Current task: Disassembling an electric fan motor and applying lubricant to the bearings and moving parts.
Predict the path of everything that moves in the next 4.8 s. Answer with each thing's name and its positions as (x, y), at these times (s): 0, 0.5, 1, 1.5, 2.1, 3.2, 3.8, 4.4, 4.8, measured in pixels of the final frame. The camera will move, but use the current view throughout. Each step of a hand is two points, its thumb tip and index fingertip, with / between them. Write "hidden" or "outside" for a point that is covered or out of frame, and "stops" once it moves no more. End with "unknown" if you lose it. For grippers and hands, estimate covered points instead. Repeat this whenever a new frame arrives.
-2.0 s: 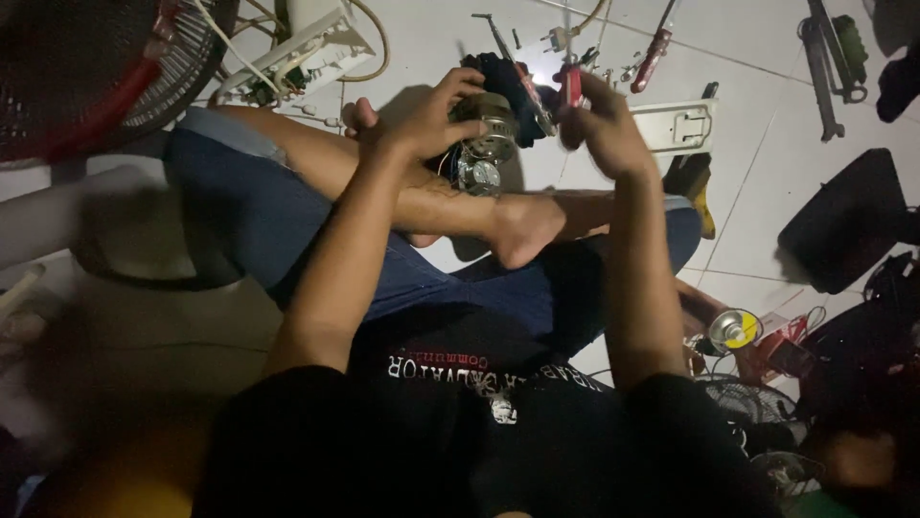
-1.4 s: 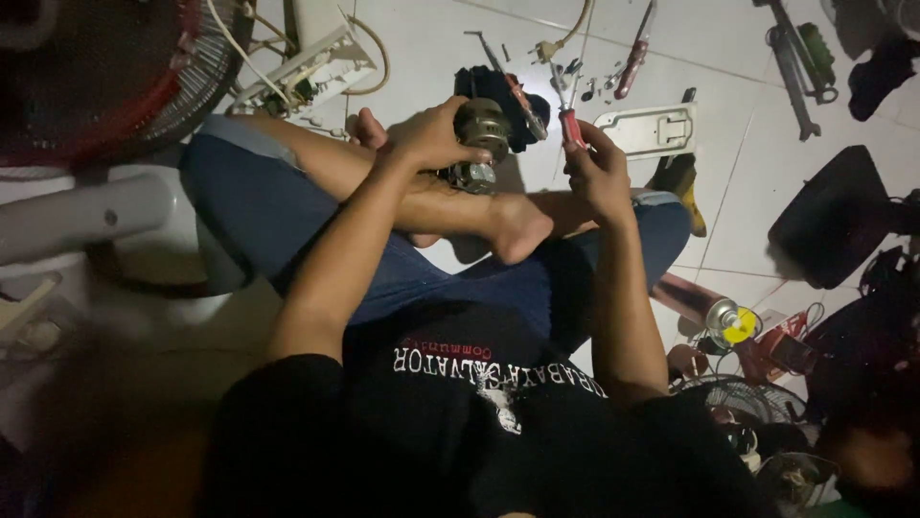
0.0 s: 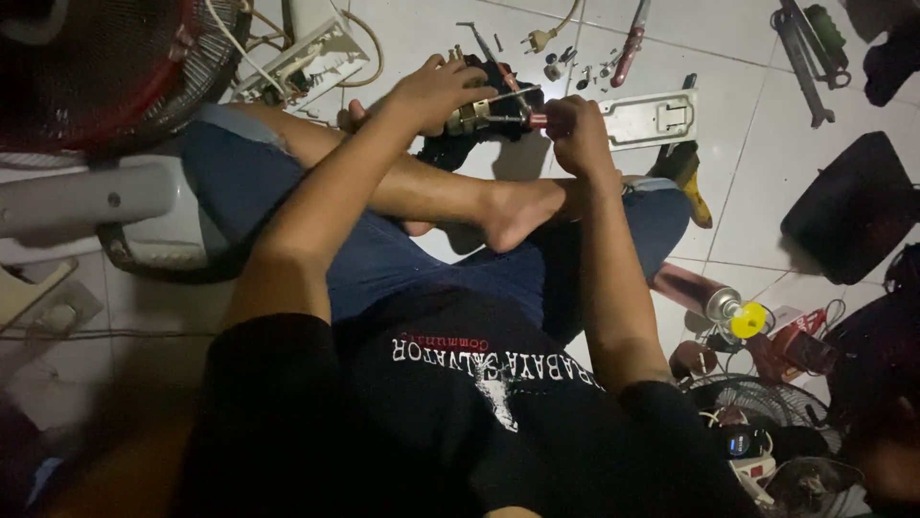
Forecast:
screwdriver with red striped handle: (532, 121) (527, 115) (526, 113) (525, 108) stops
left hand: (426, 112)/(491, 91) (453, 124)/(451, 115) (453, 123)/(456, 114) (450, 113)/(452, 110) stops
right hand: (555, 133)/(540, 118) (551, 126)/(536, 107) (542, 123)/(532, 113) (538, 120)/(533, 104) (527, 119)/(528, 105) (537, 117)/(536, 99) (543, 117)/(546, 100) (546, 110)/(548, 99) (545, 109)/(543, 104)

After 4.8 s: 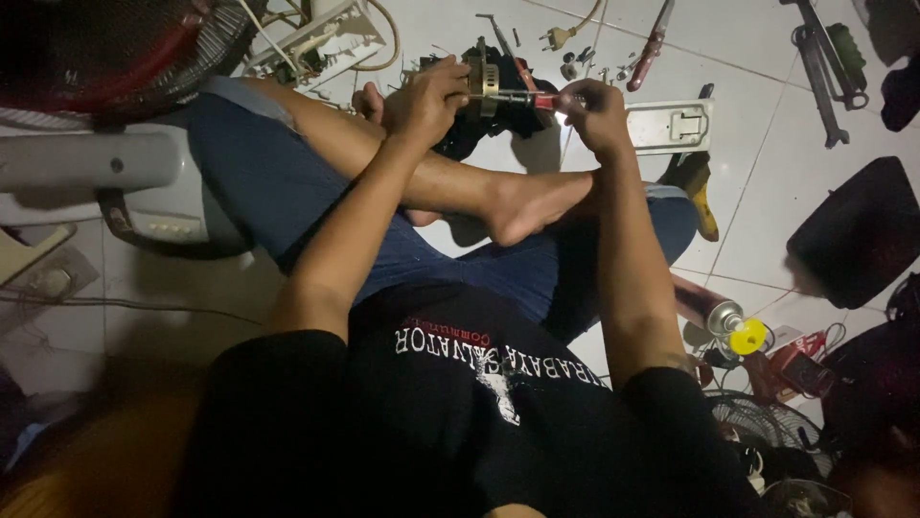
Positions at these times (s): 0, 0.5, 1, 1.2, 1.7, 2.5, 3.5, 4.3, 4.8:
metal electric fan motor: (476, 86) (476, 85) (477, 79) (478, 78) (480, 83) (492, 74) (494, 65) stops
left hand: (460, 98)/(467, 95) (461, 102)/(467, 102) (461, 89)/(469, 87) (461, 90)/(469, 85) (458, 97)/(473, 86) (471, 79)/(476, 76) (481, 69)/(481, 67) stops

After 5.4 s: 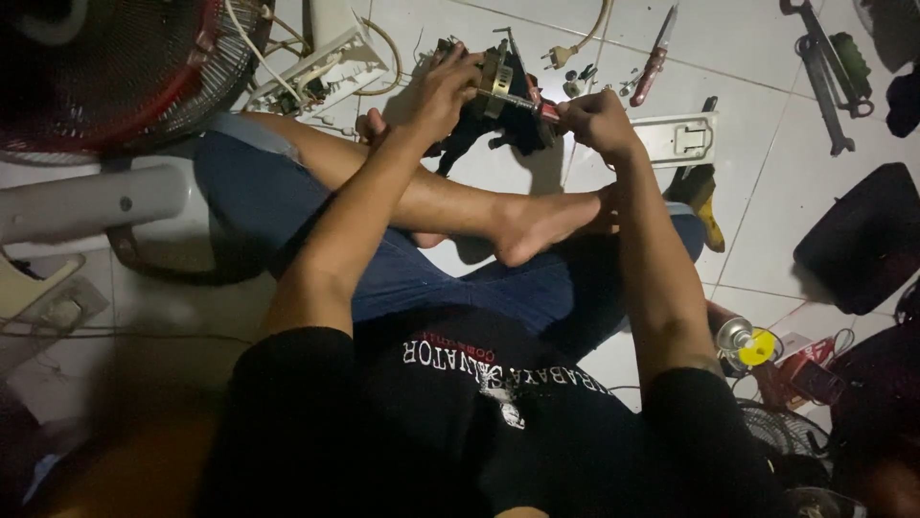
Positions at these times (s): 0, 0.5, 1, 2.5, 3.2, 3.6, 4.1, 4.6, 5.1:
metal electric fan motor: (487, 83) (486, 81) (487, 80) (483, 75) (489, 78) (486, 72) (484, 61) (476, 58) (477, 67)
screwdriver with red striped handle: (542, 109) (541, 110) (543, 103) (540, 107) (544, 107) (539, 107) (520, 118) (508, 118) (503, 126)
left hand: (471, 93)/(475, 86) (470, 87)/(472, 88) (468, 89)/(476, 84) (467, 99)/(462, 69) (466, 96)/(475, 80) (459, 85)/(468, 67) (456, 78)/(469, 61) (456, 60)/(444, 71) (466, 58)/(444, 63)
right hand: (562, 108)/(555, 121) (558, 111)/(553, 122) (549, 121)/(550, 102) (551, 125)/(551, 107) (550, 126)/(556, 105) (550, 126)/(555, 107) (533, 143)/(539, 134) (517, 141)/(525, 130) (509, 149)/(511, 139)

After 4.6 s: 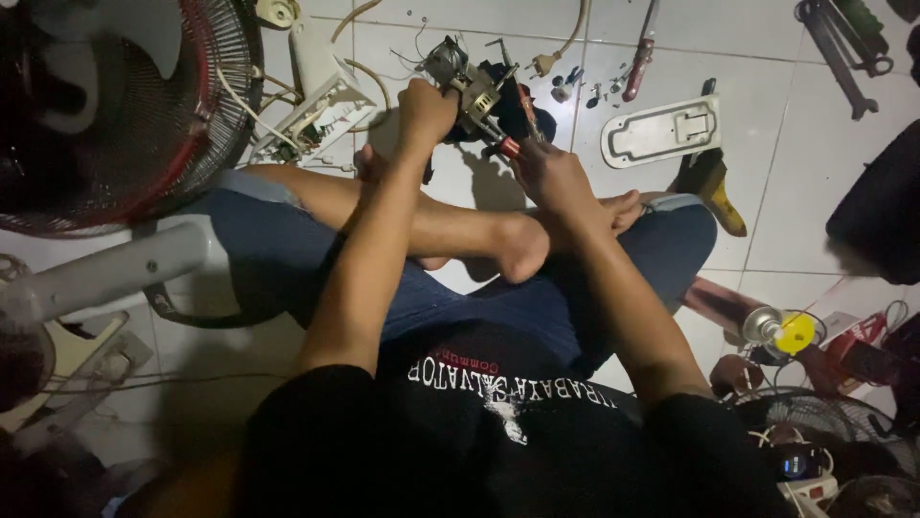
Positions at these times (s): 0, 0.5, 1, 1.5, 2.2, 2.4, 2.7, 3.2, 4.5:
metal electric fan motor: (469, 89) (470, 96) (459, 105) (461, 107) (467, 108) (468, 110) (471, 111) (466, 113) (468, 119)
screwdriver with red striped handle: (505, 142) (501, 150) (494, 160) (495, 162) (496, 163) (497, 164) (517, 153) (524, 145) (522, 162)
left hand: (450, 95)/(440, 105) (458, 90)/(440, 98) (431, 117)/(427, 124) (440, 118)/(432, 124) (443, 118)/(435, 122) (442, 117)/(436, 124) (451, 128)/(446, 140) (456, 132)/(444, 142) (454, 140)/(448, 144)
right hand: (517, 163)/(523, 151) (509, 171)/(511, 161) (504, 181)/(507, 165) (508, 193)/(508, 167) (507, 171)/(508, 183) (506, 183)/(514, 178) (534, 172)/(532, 149) (544, 153)/(541, 141) (535, 165)/(540, 168)

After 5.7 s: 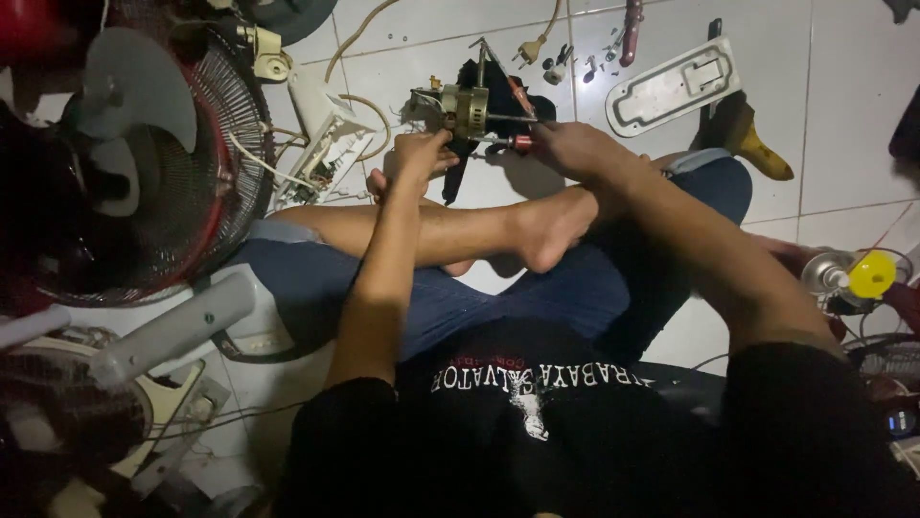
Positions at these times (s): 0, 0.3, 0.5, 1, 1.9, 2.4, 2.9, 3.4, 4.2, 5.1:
metal electric fan motor: (460, 109) (462, 110) (464, 112) (464, 110) (449, 90) (456, 77) (459, 75) (462, 76) (457, 71) (466, 126)
screwdriver with red striped handle: (516, 141) (520, 140) (523, 141) (523, 141) (515, 122) (517, 98) (519, 102) (520, 109) (517, 111) (509, 157)
left hand: (450, 132)/(444, 139) (449, 134)/(447, 140) (449, 136)/(452, 142) (449, 138)/(453, 140) (444, 117)/(443, 127) (442, 101)/(444, 109) (441, 93)/(441, 109) (442, 93)/(443, 99) (442, 96)/(445, 102) (444, 141)/(438, 153)
right hand: (536, 150)/(536, 130) (532, 148)/(537, 145) (539, 149)/(535, 148) (530, 146)/(538, 154) (528, 137)/(531, 117) (539, 110)/(527, 96) (548, 105)/(541, 99) (539, 122)/(532, 106) (536, 124)/(532, 105) (526, 161)/(524, 151)

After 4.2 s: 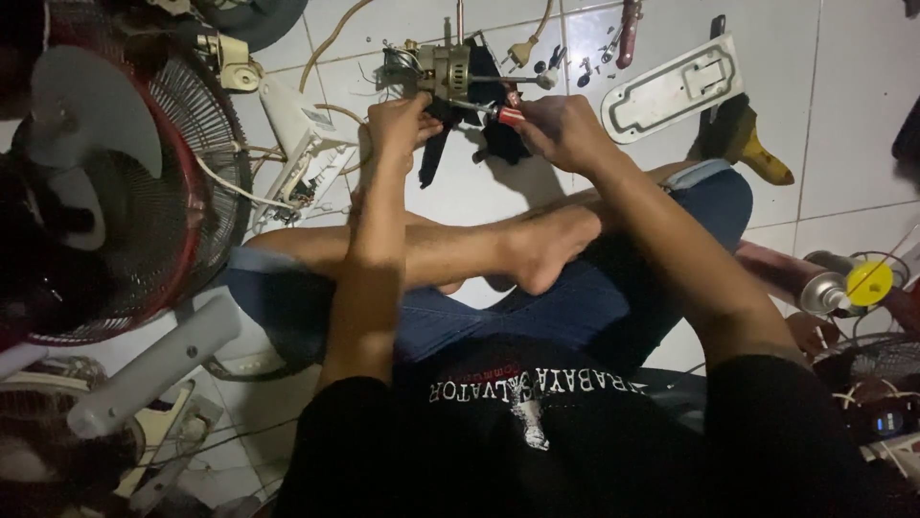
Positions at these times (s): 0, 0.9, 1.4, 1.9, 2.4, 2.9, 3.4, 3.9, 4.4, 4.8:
metal electric fan motor: (440, 70) (451, 129) (450, 126) (454, 123) (454, 124) (455, 123) (457, 111) (450, 111) (455, 115) (446, 116)
screwdriver with red striped handle: (503, 114) (497, 160) (503, 156) (515, 154) (520, 148) (517, 151) (517, 140) (515, 136) (530, 98) (529, 100)
left hand: (425, 98)/(429, 103) (429, 145)/(424, 157) (432, 146)/(428, 154) (438, 146)/(433, 156) (441, 146)/(441, 156) (443, 147)/(441, 157) (451, 159)/(421, 136) (470, 151)/(428, 114) (478, 154)/(426, 105) (465, 152)/(428, 114)
right hand: (523, 126)/(518, 106) (514, 164)/(512, 153) (528, 166)/(529, 157) (529, 171)/(537, 155) (535, 161)/(536, 145) (534, 165)/(530, 145) (535, 152)/(533, 136) (525, 148)/(530, 131) (546, 111)/(535, 117) (543, 107)/(536, 117)

